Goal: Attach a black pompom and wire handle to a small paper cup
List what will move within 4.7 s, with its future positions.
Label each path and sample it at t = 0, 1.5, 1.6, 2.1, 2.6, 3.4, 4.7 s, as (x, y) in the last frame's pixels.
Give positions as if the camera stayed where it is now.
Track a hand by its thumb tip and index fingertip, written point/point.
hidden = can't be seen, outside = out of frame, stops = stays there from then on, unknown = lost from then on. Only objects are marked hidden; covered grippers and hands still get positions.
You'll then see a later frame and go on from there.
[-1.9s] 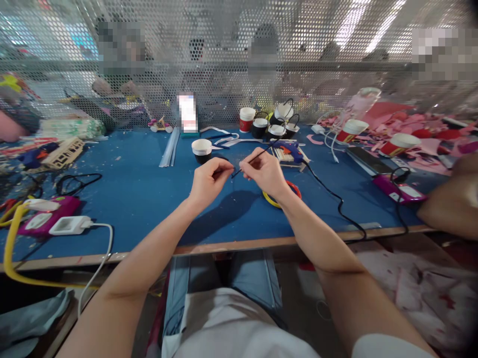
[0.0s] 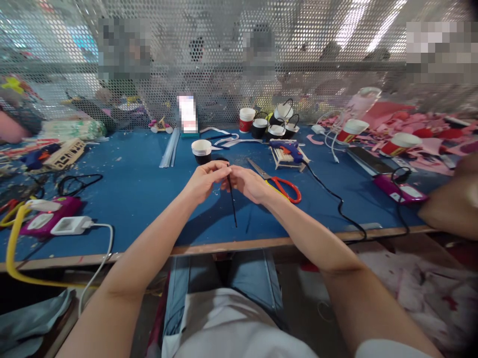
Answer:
thin black wire handle: (232, 197) (234, 175) (233, 176) (228, 169) (227, 177) (203, 188) (219, 160)
red and yellow scissors: (275, 184) (275, 184) (275, 184) (275, 184) (275, 184) (265, 191) (237, 201)
left hand: (231, 170)/(226, 172) (226, 166)/(228, 166) (227, 168)/(229, 167) (226, 168)/(229, 168) (222, 168)/(225, 167) (214, 160)/(217, 157) (217, 162)/(221, 161)
right hand: (229, 171)/(225, 178) (236, 162)/(230, 167) (231, 167)/(229, 171) (231, 172)/(233, 177) (271, 166)/(273, 164) (257, 196)/(251, 185) (239, 186)/(225, 197)

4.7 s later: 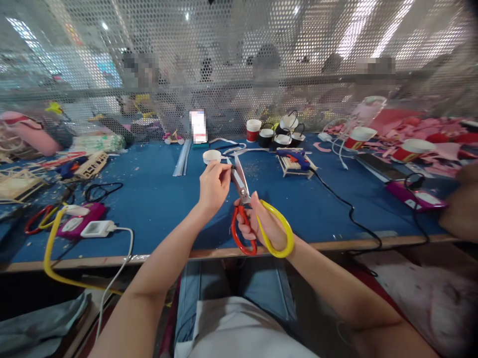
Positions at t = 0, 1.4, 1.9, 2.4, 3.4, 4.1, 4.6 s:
thin black wire handle: (231, 169) (222, 190) (231, 172) (225, 168) stops
red and yellow scissors: (249, 206) (278, 193) stops
blue hot glue gun: (295, 155) (295, 155) (293, 144) (263, 154) (255, 172) stops

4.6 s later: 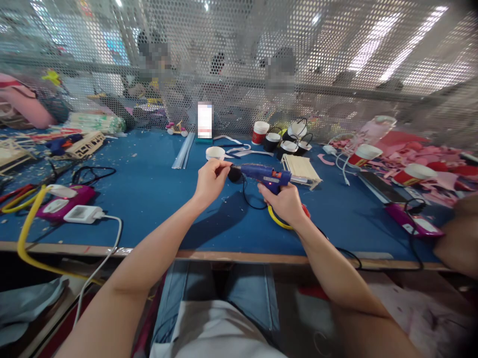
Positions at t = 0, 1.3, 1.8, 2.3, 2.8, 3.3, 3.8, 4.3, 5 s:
thin black wire handle: (227, 167) (215, 186) (224, 189) (228, 185) (242, 175) (242, 175) (241, 175) (240, 175) (209, 179)
blue hot glue gun: (268, 176) (275, 169) (303, 158) (308, 170) stops
left hand: (228, 168)/(232, 167) (230, 169)/(232, 166) (238, 175)/(238, 173) (240, 176)/(241, 174) (239, 177)/(243, 174) (242, 177)/(240, 176) (242, 179)/(238, 182) (241, 179)/(235, 181) (228, 169)/(225, 174)
right hand: (259, 186)/(264, 194) (272, 178)/(275, 183) (300, 161)/(312, 167) (270, 157)/(262, 168) (252, 169)/(243, 177) (254, 169)/(243, 177) (256, 168)/(242, 176) (253, 169)/(241, 176) (268, 173)/(262, 174)

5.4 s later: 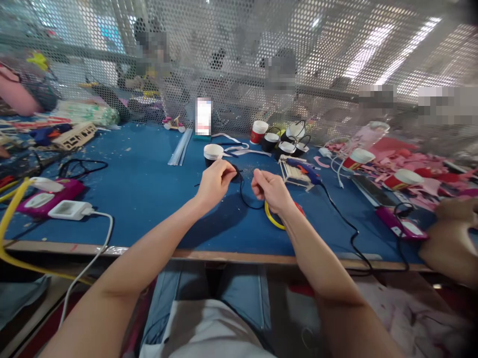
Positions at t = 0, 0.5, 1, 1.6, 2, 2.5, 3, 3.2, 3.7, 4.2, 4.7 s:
thin black wire handle: (217, 178) (213, 177) (240, 183) (243, 183) (244, 180) (244, 179) (244, 179) (244, 175) (247, 170) (226, 158) (243, 165)
left hand: (235, 173)/(234, 175) (244, 181)/(243, 185) (239, 184)/(236, 187) (239, 186)/(236, 188) (238, 183)/(236, 185) (237, 183)/(237, 185) (236, 183)/(236, 184) (238, 182)/(238, 185) (241, 178)/(242, 167) (227, 158)/(228, 157) (230, 160)/(235, 162)
right hand: (253, 171)/(254, 184) (249, 172)/(249, 193) (245, 179)/(247, 185) (246, 178)/(248, 188) (258, 168)/(254, 188) (257, 169)/(252, 178) (253, 173)/(254, 178) (256, 170)/(250, 171) (272, 159)/(266, 167) (244, 186)/(241, 174) (271, 160)/(263, 166)

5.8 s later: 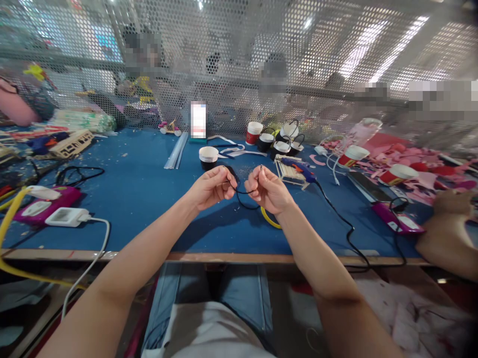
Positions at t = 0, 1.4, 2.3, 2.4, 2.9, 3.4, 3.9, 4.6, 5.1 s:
thin black wire handle: (242, 192) (243, 192) (238, 181) (238, 180) (238, 161) (238, 161) (238, 170) (241, 184) (232, 181)
left hand: (229, 170)/(228, 180) (228, 173)/(235, 180) (235, 181)/(232, 183) (235, 179)/(232, 182) (226, 173)/(223, 176) (225, 173)/(223, 176) (229, 176)/(226, 169) (240, 183)/(241, 191) (234, 184)/(237, 186)
right hand: (261, 172)/(257, 178) (255, 173)/(249, 179) (241, 181)/(239, 190) (242, 179)/(240, 189) (251, 171)/(248, 180) (248, 174)/(248, 181) (245, 180)/(246, 186) (245, 176)/(245, 186) (287, 147)/(283, 159)

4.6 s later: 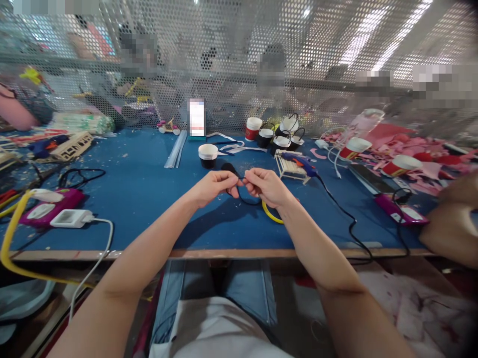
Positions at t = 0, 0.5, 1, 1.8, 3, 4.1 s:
thin black wire handle: (241, 180) (232, 178) (235, 177) (224, 172) (221, 174) (220, 173)
blue hot glue gun: (301, 163) (300, 160) (300, 159) (269, 167) (264, 176) (266, 174)
left hand: (240, 179)/(241, 187) (234, 181)/(237, 182) (235, 177)/(232, 178) (225, 173)/(225, 171) stops
right hand: (245, 172)/(245, 183) (286, 141)/(282, 154) (299, 168)/(305, 166) (259, 173)/(258, 172) (254, 182)/(258, 182) (255, 183)/(258, 184)

